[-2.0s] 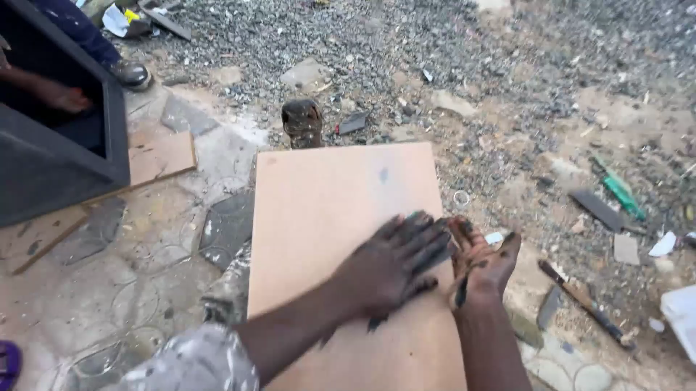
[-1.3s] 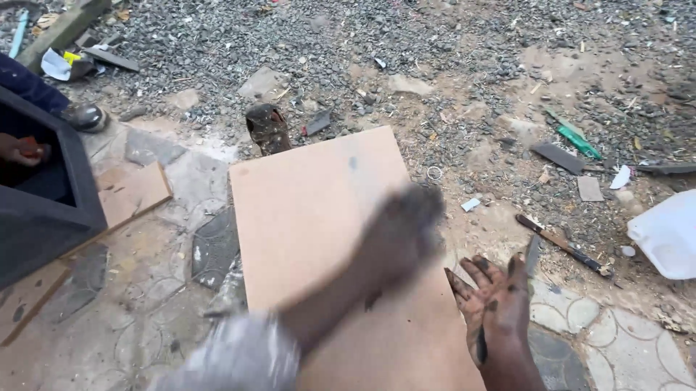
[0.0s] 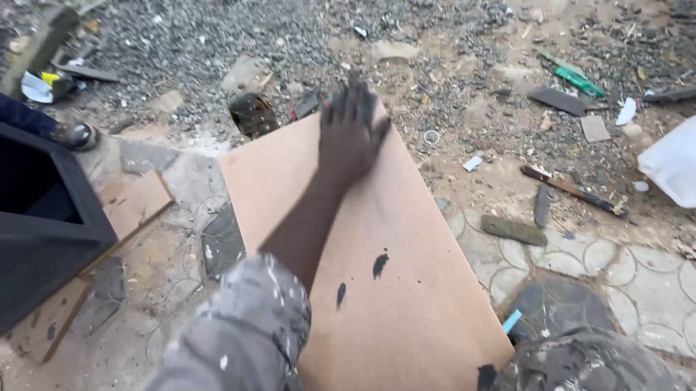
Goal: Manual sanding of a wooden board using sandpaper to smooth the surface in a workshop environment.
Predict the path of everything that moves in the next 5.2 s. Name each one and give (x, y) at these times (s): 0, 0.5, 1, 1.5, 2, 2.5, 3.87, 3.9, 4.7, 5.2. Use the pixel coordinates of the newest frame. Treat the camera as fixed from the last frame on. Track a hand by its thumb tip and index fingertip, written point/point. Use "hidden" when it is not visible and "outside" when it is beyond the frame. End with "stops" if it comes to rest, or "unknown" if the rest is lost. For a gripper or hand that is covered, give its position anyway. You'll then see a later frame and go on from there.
dark sandpaper piece: (350, 111) (357, 125) (387, 162) (394, 170) (385, 212) (363, 200) (305, 129) (315, 140) (322, 158) (284, 132)
left hand: (391, 118)/(366, 90) (402, 144)/(376, 105) (420, 180)/(406, 138) (415, 185)/(408, 142) (409, 231)/(400, 179) (380, 222)/(379, 179) (338, 144)/(327, 104) (339, 156)/(333, 121) (342, 178)/(347, 146) (331, 163)/(313, 120)

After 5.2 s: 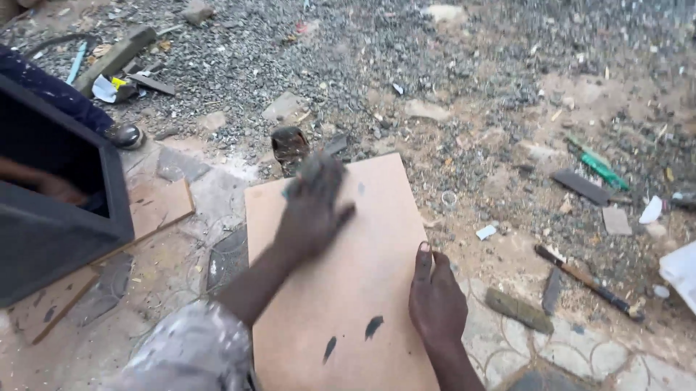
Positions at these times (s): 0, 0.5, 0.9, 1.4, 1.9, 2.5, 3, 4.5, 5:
dark sandpaper piece: (315, 179) (295, 246) (254, 188) (253, 220) (253, 242) (243, 207) (245, 241) (344, 234) (344, 305)
large light wooden board: (348, 311) (348, 311) (348, 311) (348, 311) (348, 311) (348, 311) (348, 311) (392, 326) (400, 291)
left hand: (353, 216)/(344, 173) (324, 285)/(310, 228) (293, 210)/(271, 173) (296, 240)/(272, 202) (297, 246)/(275, 217) (280, 221)/(259, 193) (283, 256)/(263, 221) (360, 254)/(337, 213) (359, 337)/(362, 301)
right hand: (428, 250)/(433, 256) (376, 259)/(414, 234) (346, 269)/(379, 228) (343, 269)/(376, 228) (327, 264)/(352, 223) (312, 266)/(333, 219) (310, 270)/(332, 222) (464, 364)/(499, 366) (433, 287)/(507, 306)

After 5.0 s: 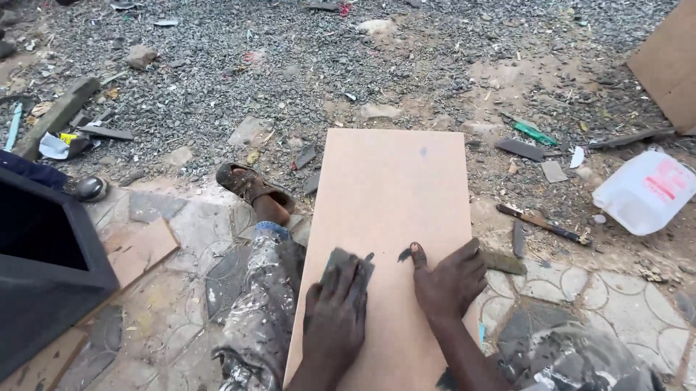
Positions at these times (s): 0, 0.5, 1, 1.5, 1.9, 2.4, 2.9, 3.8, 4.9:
dark sandpaper piece: (346, 273) (353, 257) (353, 266) (349, 308) (346, 314) (340, 323) (348, 331) (324, 221) (330, 329)
large light wooden board: (389, 255) (391, 256) (386, 259) (387, 260) (385, 260) (386, 258) (383, 264) (387, 239) (387, 239)
left hand: (364, 295)/(360, 266) (373, 277)/(368, 250) (369, 288)/(373, 261) (366, 334)/(368, 295) (366, 335)/(369, 297) (354, 353)/(357, 311) (362, 357)/(370, 313) (344, 242)/(340, 210) (350, 343)/(344, 307)
right hand: (415, 247)/(475, 246) (412, 248)/(473, 241) (410, 250)/(474, 241) (415, 249)/(474, 243) (414, 250)/(473, 240) (413, 252)/(470, 243) (412, 255)/(469, 246) (375, 260)/(387, 231) (393, 249)/(397, 226)

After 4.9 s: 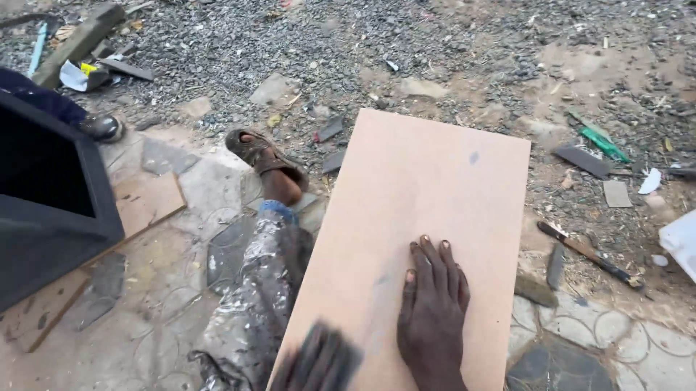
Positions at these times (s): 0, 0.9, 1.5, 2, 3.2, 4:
dark sandpaper piece: (327, 353) (387, 200) (385, 185) (358, 338) (434, 292) (420, 287)
left hand: (348, 369)/(345, 329) (398, 230)/(408, 200) (415, 223)/(405, 182) (373, 377)/(383, 335) (356, 297)/(323, 260) (355, 291)/(324, 256)
right hand: (408, 278)/(415, 248) (420, 280)/(417, 254) (444, 271)/(443, 240) (468, 261)/(460, 239) (380, 305)/(409, 262) (368, 301)/(401, 260)

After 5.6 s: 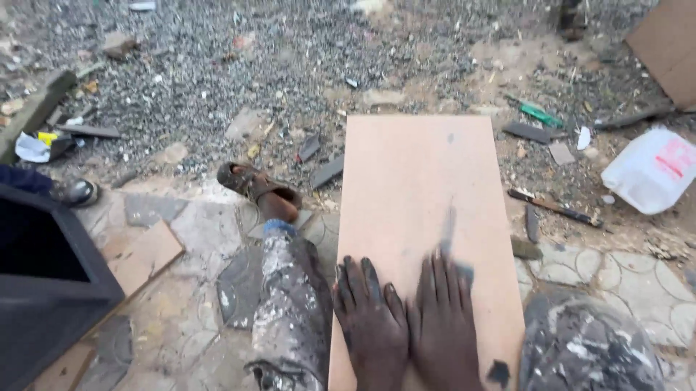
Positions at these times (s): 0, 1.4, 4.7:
dark sandpaper piece: (452, 277) (453, 195) (464, 196)
left hand: (393, 282)/(368, 256) (381, 273)/(339, 255) (387, 269)/(347, 253)
right hand: (419, 274)/(440, 237) (415, 215)/(431, 179) (419, 215)/(442, 180)

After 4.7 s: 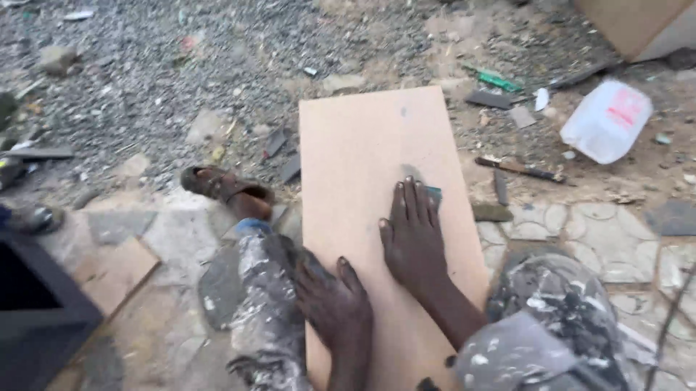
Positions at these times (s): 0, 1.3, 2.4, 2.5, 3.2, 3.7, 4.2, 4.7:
dark sandpaper piece: (422, 200) (407, 231) (415, 222) (419, 236) (429, 243) (430, 236) (423, 299) (431, 284)
left hand: (359, 280)/(319, 270) (357, 270)/(317, 262) (357, 275)/(318, 265) (354, 272)/(316, 261) (355, 281)/(314, 271) (355, 276)/(315, 268) (359, 279)/(317, 270) (359, 296)/(319, 285)
right hand: (383, 224)/(400, 187) (371, 249)/(382, 211) (381, 247)/(393, 210) (382, 260)/(397, 222) (397, 262)/(408, 225) (403, 253)/(410, 219) (391, 325)/(400, 285) (394, 319)/(407, 271)

